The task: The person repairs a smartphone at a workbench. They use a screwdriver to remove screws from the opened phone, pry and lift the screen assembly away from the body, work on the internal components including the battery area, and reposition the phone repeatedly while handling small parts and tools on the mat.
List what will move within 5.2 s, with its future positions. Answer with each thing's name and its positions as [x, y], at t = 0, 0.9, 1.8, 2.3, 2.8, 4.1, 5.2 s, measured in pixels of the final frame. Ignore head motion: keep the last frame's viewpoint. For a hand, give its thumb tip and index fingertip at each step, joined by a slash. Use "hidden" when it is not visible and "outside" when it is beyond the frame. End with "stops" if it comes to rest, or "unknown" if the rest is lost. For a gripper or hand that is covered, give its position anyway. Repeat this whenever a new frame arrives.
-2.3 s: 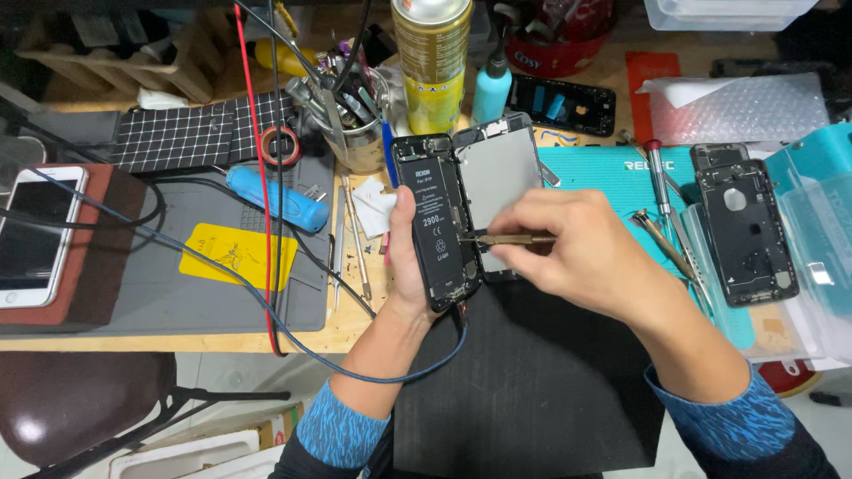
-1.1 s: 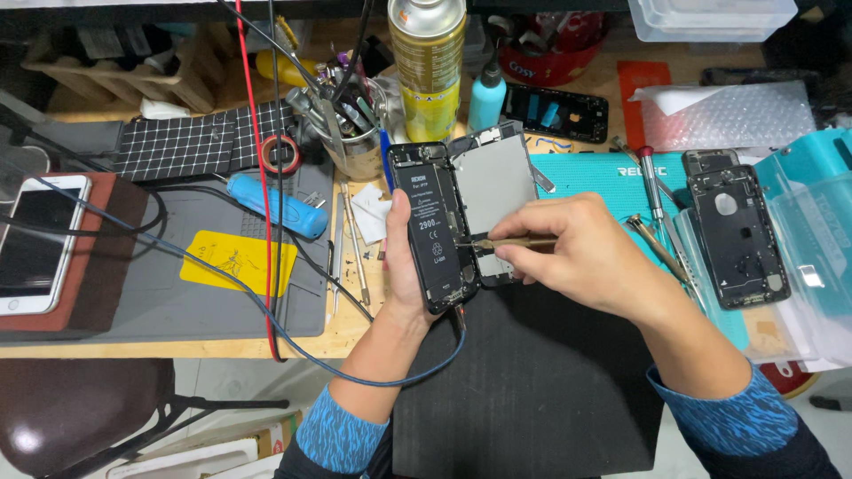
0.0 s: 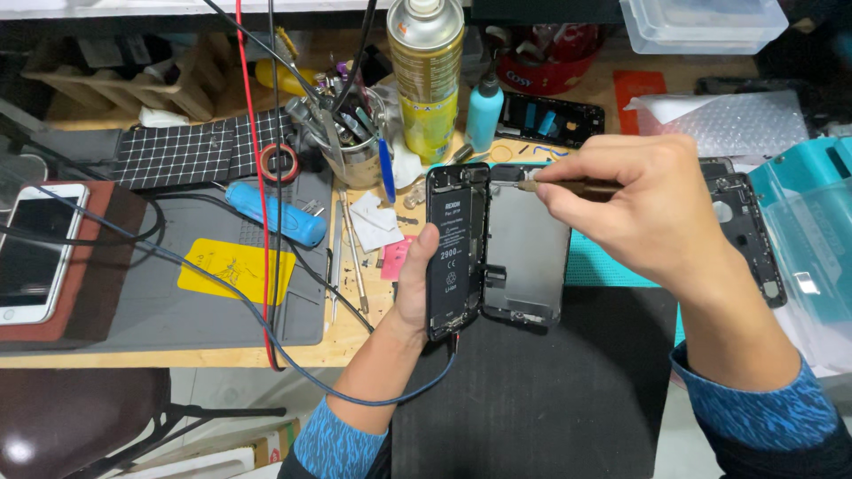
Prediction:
opened black smartphone with battery and hinged screen: [482, 249] [489, 251] [489, 252] [487, 252] [484, 251] [483, 247] [517, 226]
brass screwdriver with blue band: [566, 186] [559, 191] [559, 192] [551, 190] [551, 188] [545, 188] [699, 214]
blue braided charging cable: [286, 357] [288, 360] [288, 359] [286, 357] [285, 356] [283, 350] [305, 335]
left hand: [428, 223]/[482, 218] [448, 240]/[504, 230] [450, 239]/[503, 228] [444, 234]/[499, 225] [436, 226]/[495, 223] [435, 224]/[480, 223] [478, 168]/[523, 187]
right hand: [548, 187]/[545, 172] [547, 196]/[542, 179] [546, 194]/[540, 179] [537, 192]/[535, 178] [522, 191]/[528, 168] [516, 199]/[525, 177] [700, 192]/[680, 176]

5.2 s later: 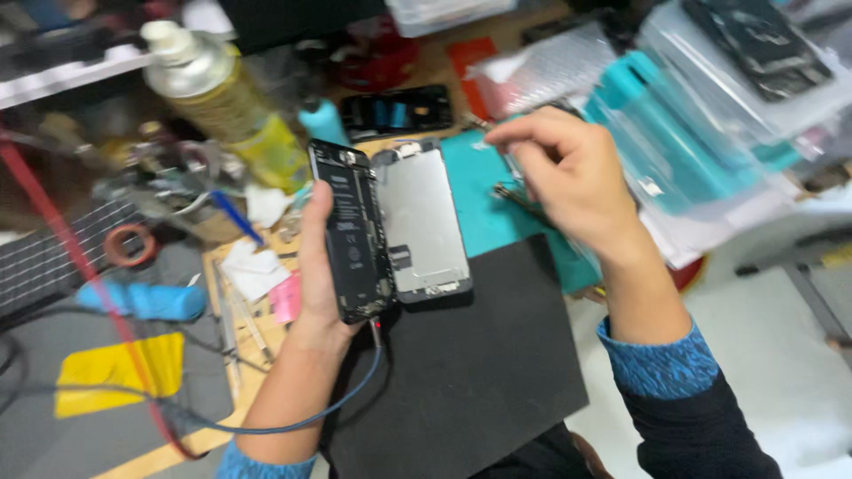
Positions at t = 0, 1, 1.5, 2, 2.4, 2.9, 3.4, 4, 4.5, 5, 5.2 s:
opened black smartphone with battery and hinged screen: [379, 229] [368, 225] [335, 229] [277, 252] [281, 244] [301, 231] [280, 233] [280, 235] [264, 244] [249, 262] [238, 273]
brass screwdriver with blue band: [522, 166] [478, 144] [459, 134] [383, 302] [412, 299] [475, 208] [472, 185] [459, 220] [459, 217] [465, 209] [463, 203]
empty phone back housing with silver circle: hidden [582, 156] [537, 144] [444, 270] [416, 285] stops
blue braided charging cable: [186, 415] [180, 431] [180, 433] [158, 458] [167, 438] [166, 414] [158, 397] [161, 396] [141, 399] [128, 428] [120, 441]
left hand: [318, 188]/[372, 191] [301, 187]/[363, 180] [261, 201]/[319, 200] [181, 242]/[239, 239] [192, 243]/[248, 232] [218, 213]/[274, 211] [200, 226]/[256, 228] [192, 227]/[250, 226] [173, 241]/[232, 232] [152, 269]/[215, 253] [141, 280]/[199, 267]
right hand: [516, 147]/[495, 138] [526, 147]/[538, 138] [473, 172]/[469, 160] [403, 328]/[398, 320] [429, 305]/[422, 294] [467, 204]/[452, 194] [462, 200]/[457, 198] [454, 237]/[450, 235] [451, 230]/[443, 224] [461, 217]/[450, 215] [456, 208]/[451, 213]

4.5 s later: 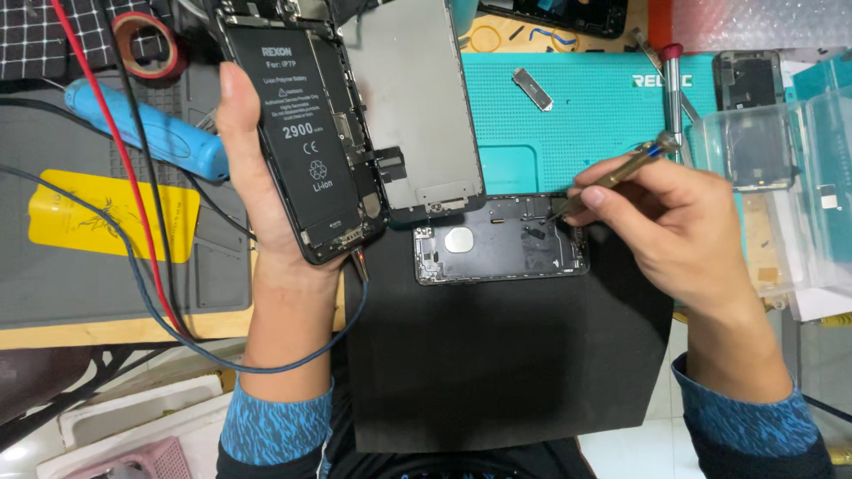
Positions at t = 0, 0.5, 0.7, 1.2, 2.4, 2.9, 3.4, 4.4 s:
opened black smartphone with battery and hinged screen: [350, 126] [321, 145] [302, 156] [310, 165] [312, 158] [322, 162] [372, 151] [345, 156]
brass screwdriver with blue band: [612, 180] [633, 175] [642, 167] [643, 146] [546, 174] [644, 160] [640, 157] [601, 156]
blue braided charging cable: [146, 299] [124, 332] [110, 344] [93, 356] [90, 352] [91, 341] [122, 325] [109, 323]
left hand: [223, 76]/[310, 92] [184, 110]/[277, 115] [164, 121]/[250, 130] [173, 123]/[258, 119] [183, 111]/[264, 121] [198, 114]/[278, 122] [269, 94]/[337, 108] [227, 101]/[304, 108]
right hand: [592, 192]/[583, 181] [621, 183]/[604, 173] [628, 170]/[612, 173] [634, 151]/[616, 147] [527, 193]/[518, 185] [619, 169]/[624, 168] [617, 162]/[614, 168] [572, 168]/[567, 169]

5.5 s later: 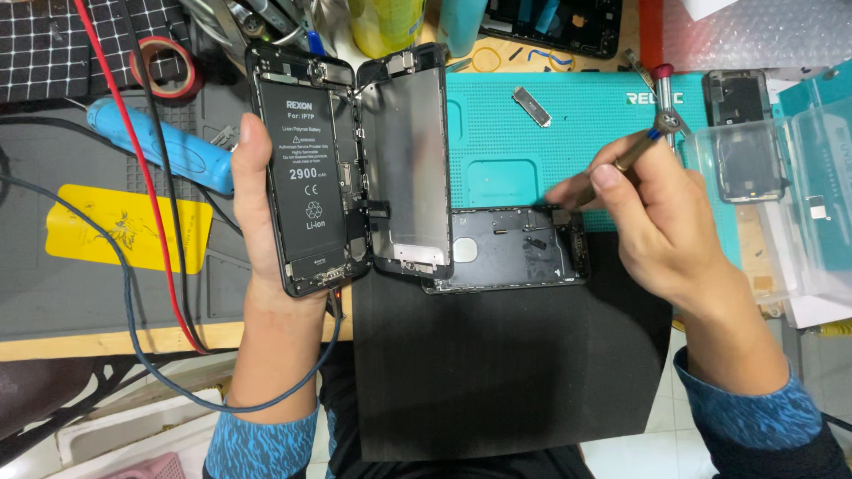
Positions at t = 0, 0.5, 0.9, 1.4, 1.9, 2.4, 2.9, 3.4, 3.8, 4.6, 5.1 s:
opened black smartphone with battery and hinged screen: [353, 166] [335, 170] [250, 206] [332, 174] [448, 146] [432, 141] [424, 143] [408, 136] [360, 167] [361, 161] [390, 159]
brass screwdriver with blue band: [623, 161] [542, 239] [512, 194] [474, 182] [738, 98] [676, 157] [696, 157] [684, 125] [595, 89] [667, 33] [621, 96]
empty phone back housing with silver circle: [505, 249] [507, 248] [466, 194] [447, 186] hidden hidden hidden hidden [476, 178] stops
blue braided charging cable: [130, 326] [124, 339] [98, 369] [139, 327] [207, 306] [212, 292] [206, 287] [201, 294] [169, 306] [174, 302] [182, 297]
long silver metal cover plate: [531, 106] [531, 106] [531, 106] [531, 106] [531, 106] [531, 106] [531, 106] [531, 106] [535, 103] [620, 47] [552, 121]
left hand: [245, 122]/[312, 130] [211, 124]/[292, 125] [98, 175]/[187, 155] [203, 123]/[290, 100] [363, 78]/[425, 85] [345, 73]/[413, 80] [336, 75]/[407, 74] [310, 73]/[388, 74] [248, 116]/[330, 104] [244, 116]/[328, 110] [285, 103]/[360, 94]
right hand: [598, 166]/[587, 177] [533, 296]/[515, 199] [500, 241]/[493, 151] [460, 203]/[463, 144] [703, 102]/[690, 120] [651, 185]/[670, 173] [674, 186]/[694, 171] [661, 126]/[666, 129] [565, 109]/[586, 97] [641, 77]/[655, 52] [602, 127]/[611, 111]

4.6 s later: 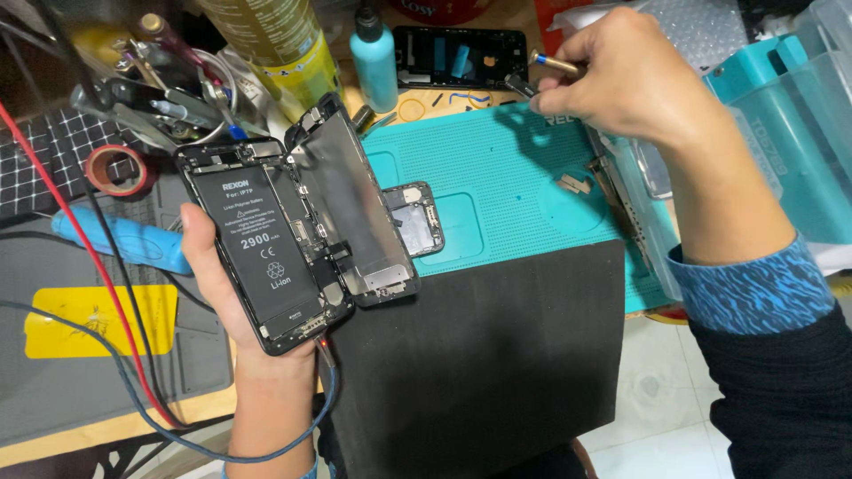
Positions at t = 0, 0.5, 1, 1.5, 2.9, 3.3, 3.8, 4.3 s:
opened black smartphone with battery and hinged screen: [300, 229] [325, 223] [357, 218] [349, 220] [337, 222] [341, 222] [366, 223] [378, 219]
brass screwdriver with blue band: [562, 67] [536, 125] [636, 118] [605, 149] [564, 171] [590, 149] [597, 127] [562, 121]
long silver metal cover plate: [520, 87] [474, 161] stops
small silver metal bracket: [574, 184] [574, 184] [574, 184] [574, 184] hidden hidden [560, 134] hidden
left hand: [182, 212]/[260, 191] [218, 194]/[287, 172] [273, 173]/[335, 168] [285, 172]/[353, 156] [284, 173]/[387, 173] [292, 174]/[388, 173] [357, 177]/[404, 178] [322, 167]/[366, 176]
right hand: [548, 106]/[558, 83] [526, 155]/[532, 138] [617, 130]/[625, 136] [584, 173]/[594, 158] [560, 183]/[572, 174] [574, 177]/[583, 161] [570, 157]/[553, 146] [537, 149]/[526, 142]

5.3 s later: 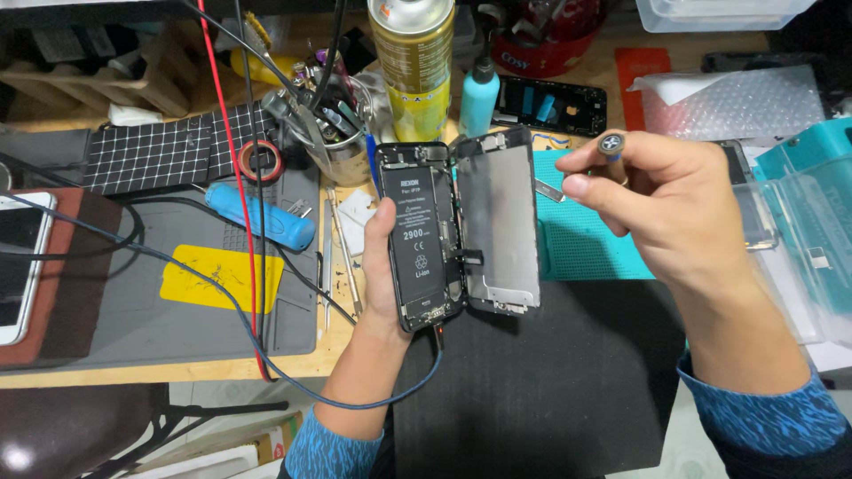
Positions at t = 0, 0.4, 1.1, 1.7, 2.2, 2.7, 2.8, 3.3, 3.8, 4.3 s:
opened black smartphone with battery and hinged screen: [453, 229] [480, 256] [387, 249] [418, 248] [474, 272] [472, 275] [474, 273] [472, 270] [437, 257] [356, 271]
brass screwdriver with blue band: [614, 162] [609, 167] [566, 202] [575, 141] [523, 162] [522, 180] [524, 181] [517, 179] [577, 162] [499, 236]
empty phone back housing with silver circle: [395, 250] [395, 250] [395, 250] [395, 250] [395, 250] [395, 250] [395, 250] [395, 250] [395, 250] [457, 245]
blue braided charging cable: [256, 343] [254, 351] [228, 366] [256, 361] [271, 361] [266, 363] [266, 359] [264, 352] [269, 371] [241, 389]
small silver metal bracket: hidden [555, 198] [554, 185] [553, 176] [481, 202] [490, 213] [488, 213] [472, 209] [547, 158] hidden
left hand: [386, 199]/[442, 196] [421, 222]/[477, 217] [315, 216]/[371, 204] [352, 243]/[401, 221] [432, 261]/[468, 247] [437, 262]/[481, 246] [439, 263]/[481, 252] [442, 259]/[472, 257] [394, 227]/[440, 210] [311, 235]/[382, 203]
right hand: [572, 184]/[569, 165] [566, 183]/[562, 161] [549, 219]/[555, 211] [551, 157]/[552, 152] [489, 186]/[489, 173] [501, 204]/[496, 186] [501, 206]/[497, 188] [493, 207]/[490, 185] [554, 182]/[557, 182] [490, 252]/[493, 237]

